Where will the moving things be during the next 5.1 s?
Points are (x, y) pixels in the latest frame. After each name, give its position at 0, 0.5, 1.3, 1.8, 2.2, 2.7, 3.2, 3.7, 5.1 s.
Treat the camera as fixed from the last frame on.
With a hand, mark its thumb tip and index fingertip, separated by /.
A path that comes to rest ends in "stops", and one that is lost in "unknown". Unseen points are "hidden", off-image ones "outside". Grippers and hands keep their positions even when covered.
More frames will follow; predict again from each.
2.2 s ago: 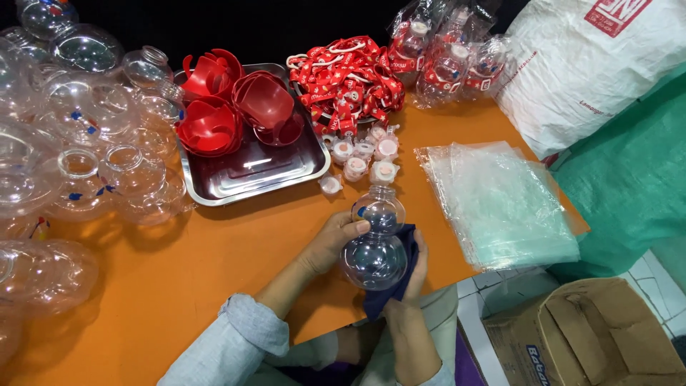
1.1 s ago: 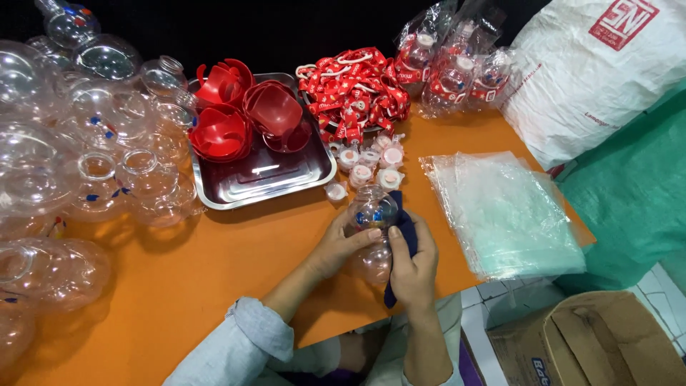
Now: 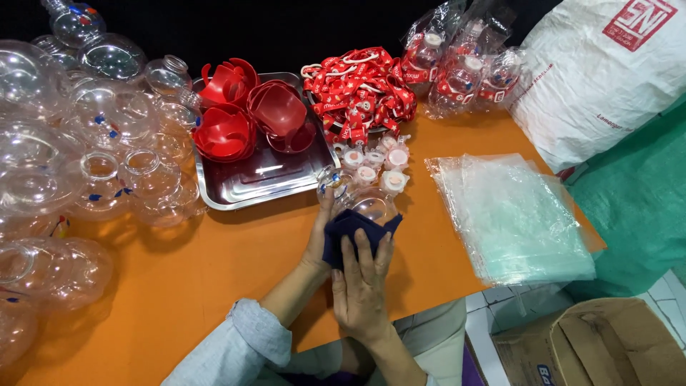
clear snowman-shaped plastic bottle: (357, 204) (359, 214) (372, 215) (367, 223) (358, 215) (376, 244) (377, 235) (367, 223) (392, 223)
navy blue cloth: (357, 233) (390, 224) (379, 258) (389, 223) (382, 234) (404, 258) (401, 234) (389, 245) (403, 268)
left hand: (328, 188)/(365, 186) (364, 210)/(367, 193) (382, 230)/(354, 196) (374, 229)/(370, 200) (358, 215)/(356, 189) (385, 235)/(385, 230) (390, 243)/(380, 217) (375, 227)/(364, 197) (396, 252)/(368, 197)
right hand: (337, 271)/(346, 242) (400, 232)/(394, 201) (408, 234)/(385, 223) (390, 230)/(384, 212) (358, 271)/(357, 245) (406, 239)/(396, 236) (398, 241)/(392, 230) (363, 281)/(371, 254) (424, 215)/(406, 225)

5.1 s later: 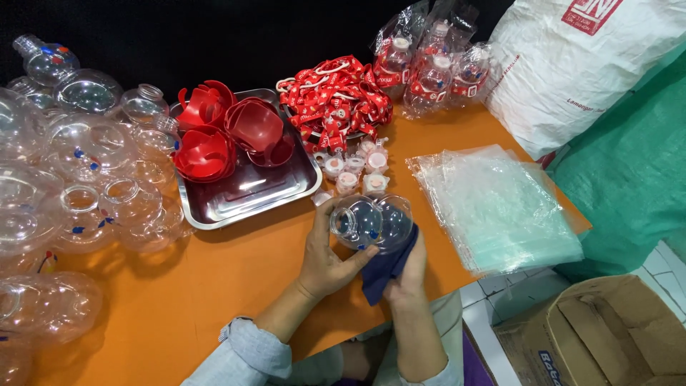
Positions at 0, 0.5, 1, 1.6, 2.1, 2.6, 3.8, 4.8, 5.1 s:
clear snowman-shaped plastic bottle: (372, 223) (354, 234) (356, 227) (361, 228) (357, 225) (353, 218) (369, 231) (364, 259) (375, 258)
navy blue cloth: (388, 266) (376, 218) (380, 229) (388, 248) (384, 244) (365, 244) (399, 247) (374, 229) (393, 229)
left hand: (379, 251)/(346, 200) (380, 254)/(345, 215) (355, 227)/(354, 197) (344, 220)/(359, 209) (337, 230)/(352, 220) (327, 224)/(351, 213) (347, 214)/(368, 221) (376, 277)/(371, 246) (381, 292)/(372, 239)
right hand: (404, 212)/(387, 223) (383, 228)/(368, 215) (354, 250)/(378, 210) (371, 236)/(369, 225) (365, 245)/(374, 235) (355, 261)/(351, 238) (380, 258)/(392, 232) (367, 253)/(362, 235) (385, 230)/(381, 222)

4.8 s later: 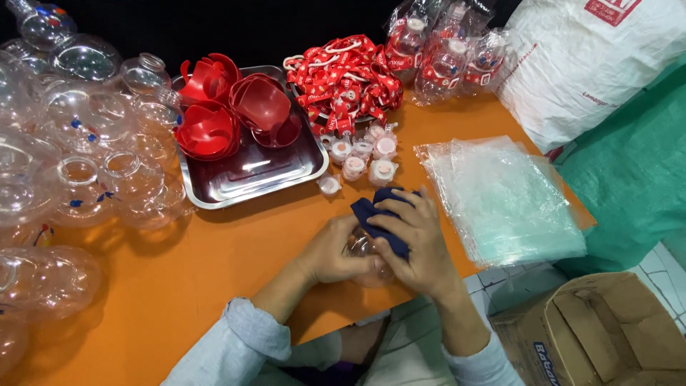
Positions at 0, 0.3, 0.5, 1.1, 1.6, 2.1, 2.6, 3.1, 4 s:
clear snowman-shaped plastic bottle: (370, 249) (382, 248) (388, 245) (374, 225) (389, 246) (391, 248) (378, 222) (374, 220) (364, 216)
navy blue cloth: (382, 219) (402, 219) (411, 227) (410, 228) (424, 232) (423, 222) (412, 234) (413, 230) (392, 235)
left hand: (381, 266)/(376, 235) (386, 282)/(379, 228) (389, 280)/(382, 222) (378, 255)/(368, 203) (386, 284)/(382, 226) (386, 277)/(389, 219) (353, 232)/(356, 182) (356, 231)/(357, 173) (349, 231)/(354, 181)
right hand: (374, 243)/(368, 224) (393, 220)/(389, 211) (420, 208)/(407, 208) (404, 239)/(412, 213) (434, 227)/(408, 216) (441, 207)/(410, 197) (420, 218)/(388, 208) (413, 230)/(403, 213) (389, 244)/(378, 221)

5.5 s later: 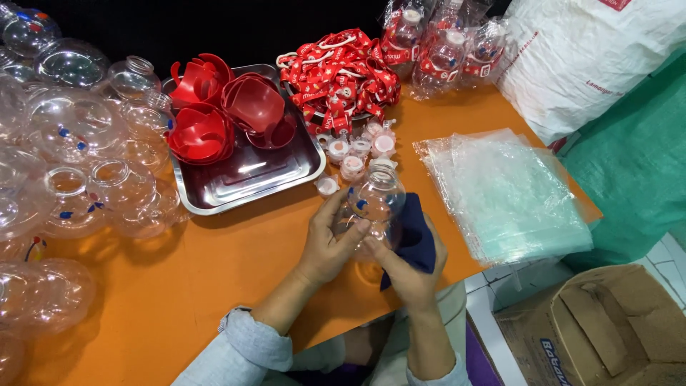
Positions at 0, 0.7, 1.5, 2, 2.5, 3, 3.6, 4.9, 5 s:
clear snowman-shaped plastic bottle: (374, 212) (364, 218) (388, 248) (368, 226) (347, 218) (355, 226) (351, 224) (355, 218) (355, 214)
navy blue cloth: (413, 238) (403, 242) (396, 260) (387, 257) (377, 253) (387, 232) (388, 229) (362, 270) (376, 256)
left hand: (371, 222)/(362, 186) (354, 226)/(360, 182) (398, 294)/(387, 207) (386, 251)/(356, 198) (360, 222)/(361, 202) (366, 232)/(368, 215) (355, 221)/(357, 200) (374, 235)/(339, 189) (375, 232)/(343, 190)
right hand: (363, 235)/(388, 219) (425, 226)/(385, 207) (415, 209)/(384, 198) (422, 214)/(393, 217) (379, 302)/(389, 223) (396, 235)/(383, 207) (402, 238)/(391, 221) (399, 247)/(371, 223) (403, 248)/(383, 221)

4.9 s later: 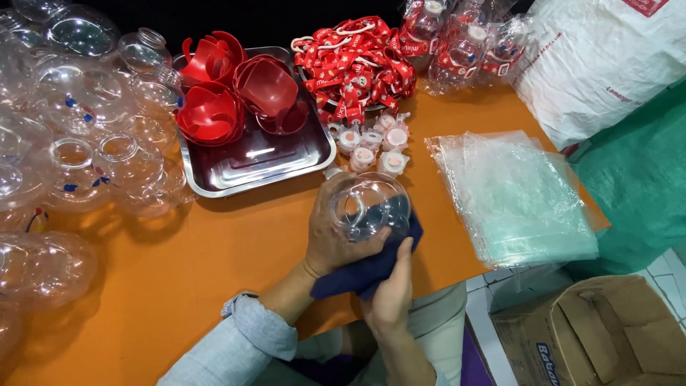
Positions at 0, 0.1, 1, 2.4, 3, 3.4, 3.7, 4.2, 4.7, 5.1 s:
clear snowman-shaped plastic bottle: (369, 210) (369, 206) (378, 224) (379, 224) (381, 222) (379, 217) (384, 231) (394, 247) (396, 251) (389, 253)
navy blue cloth: (371, 264) (386, 250) (402, 244) (401, 240) (405, 239) (395, 242) (405, 250) (417, 264) (396, 204) (382, 223)
left hand: (387, 228)/(355, 180) (388, 226)/(359, 181) (374, 225)/(384, 200) (368, 213)/(369, 170) (374, 224)/(373, 176) (363, 211)/(378, 192) (370, 222)/(385, 193) (401, 261)/(393, 193) (407, 266)/(376, 162) (406, 275)/(390, 201)
right hand: (411, 242)/(382, 216) (415, 243)/(395, 215) (406, 255)/(409, 214) (404, 232)/(391, 219) (392, 240)/(406, 210) (376, 260)/(377, 233) (412, 255)/(394, 234) (409, 221)/(385, 227) (407, 196)/(391, 178) (385, 230)/(378, 227)

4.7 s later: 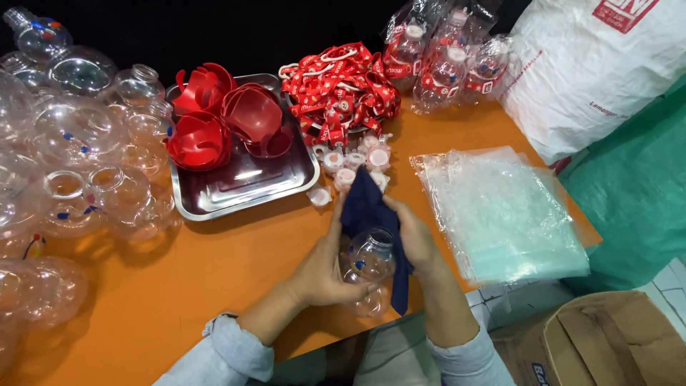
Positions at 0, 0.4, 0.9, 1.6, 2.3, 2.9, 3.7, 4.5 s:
clear snowman-shaped plastic bottle: (367, 271) (363, 272) (364, 252) (372, 250) (367, 245) (361, 235) (369, 250) (362, 231)
navy blue cloth: (374, 223) (352, 244) (384, 257) (401, 235) (397, 225) (362, 253) (400, 239) (360, 250)
left hand: (377, 287)/(349, 185) (377, 295)/(364, 222) (367, 266)/(336, 190) (389, 295)/(362, 209) (388, 296)/(360, 205) (364, 264)/(347, 203) (389, 296)/(372, 210) (371, 265)/(348, 207)
right hand: (383, 215)/(370, 197) (356, 251)/(349, 248) (374, 285)/(387, 247) (411, 235)/(384, 256) (403, 239)/(383, 241) (350, 282)/(355, 252) (393, 254)/(381, 238) (356, 284)/(365, 249)

